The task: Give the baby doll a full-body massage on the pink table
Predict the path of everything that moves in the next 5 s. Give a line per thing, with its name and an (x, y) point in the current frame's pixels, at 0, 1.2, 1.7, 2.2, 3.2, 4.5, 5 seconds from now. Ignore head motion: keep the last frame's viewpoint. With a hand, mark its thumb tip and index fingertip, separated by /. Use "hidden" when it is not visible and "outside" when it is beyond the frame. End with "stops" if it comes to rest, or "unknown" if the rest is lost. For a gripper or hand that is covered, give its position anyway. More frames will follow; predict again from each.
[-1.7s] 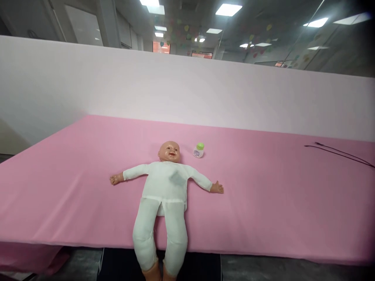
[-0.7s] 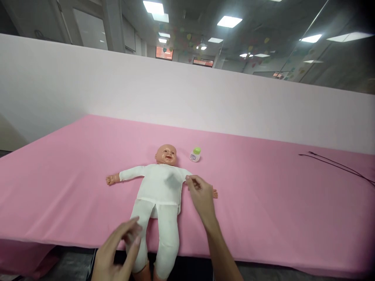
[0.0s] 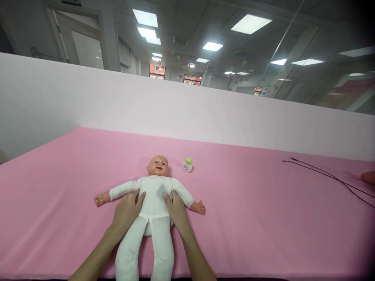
left hand: (143, 193)/(142, 196) (174, 153)/(191, 155) (162, 153)/(172, 147) (156, 154)/(159, 159) (155, 157)/(156, 156) unknown
right hand: (166, 193)/(168, 201) (177, 162)/(180, 152) (164, 153)/(165, 146) (167, 159)/(164, 159) (166, 160)/(165, 158) unknown

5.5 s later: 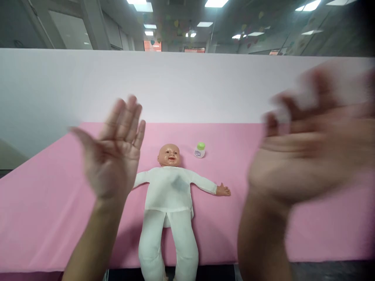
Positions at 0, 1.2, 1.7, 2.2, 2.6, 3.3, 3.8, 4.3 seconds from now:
left hand: (83, 124)/(129, 102) (165, 149)/(167, 150) (164, 148)/(168, 153) (166, 155)/(165, 147) (168, 158)/(164, 146) (156, 172)/(154, 165) (128, 187)/(125, 186) (147, 171)/(149, 165)
right hand: (286, 122)/(266, 108) (179, 151)/(176, 150) (180, 150)/(176, 150) (178, 156)/(178, 146) (176, 161)/(178, 146) (187, 173)/(188, 176) (222, 193)/(221, 188) (202, 167)/(200, 161)

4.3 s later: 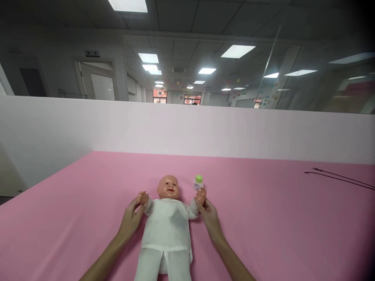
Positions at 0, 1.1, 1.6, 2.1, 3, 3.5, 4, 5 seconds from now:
baby doll in white outfit: (167, 229) (168, 216) stops
left hand: (145, 202)/(148, 195) (158, 187)/(160, 180) (159, 205)/(162, 199) (137, 186)/(139, 188) (146, 191)/(146, 188) (144, 190)/(145, 188) (158, 208)/(161, 202) (129, 194)/(126, 194)
right hand: (197, 200)/(196, 194) (183, 183)/(184, 177) (179, 209)/(175, 201) (200, 190)/(198, 187) (198, 192)/(196, 187) (195, 194)/(192, 190) (181, 217)/(179, 206) (210, 196)/(212, 197)

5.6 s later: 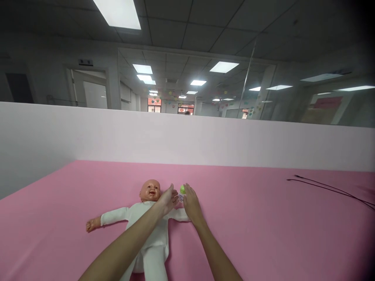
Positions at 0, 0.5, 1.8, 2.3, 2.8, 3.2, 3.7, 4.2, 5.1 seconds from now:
right hand: (185, 197)/(182, 185) (169, 192)/(170, 181) (150, 198)/(155, 185) (157, 206)/(161, 201) (157, 189)/(162, 185) (155, 192)/(160, 185) (156, 191)/(160, 185) (157, 193)/(159, 192) unknown

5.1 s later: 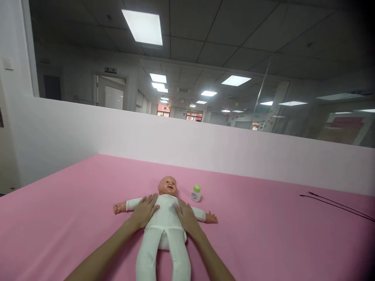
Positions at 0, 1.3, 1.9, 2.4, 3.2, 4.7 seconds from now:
left hand: (157, 206)/(157, 196) (137, 198)/(136, 195) (144, 197)/(145, 197) (150, 193)/(149, 194) unknown

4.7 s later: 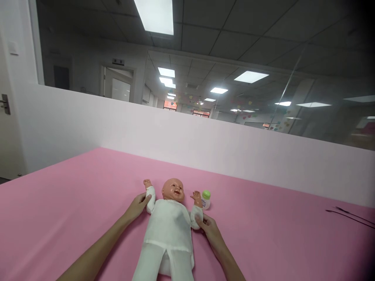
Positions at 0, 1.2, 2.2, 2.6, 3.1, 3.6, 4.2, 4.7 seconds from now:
left hand: (153, 195)/(150, 203) (134, 191)/(129, 186) (159, 205)/(162, 200) stops
right hand: (196, 215)/(192, 217) (218, 212)/(223, 213) (190, 219)/(187, 217) (189, 218)/(187, 216) (191, 218)/(188, 218) (195, 217)/(192, 218) (193, 219)/(189, 220) (193, 219)/(189, 218)

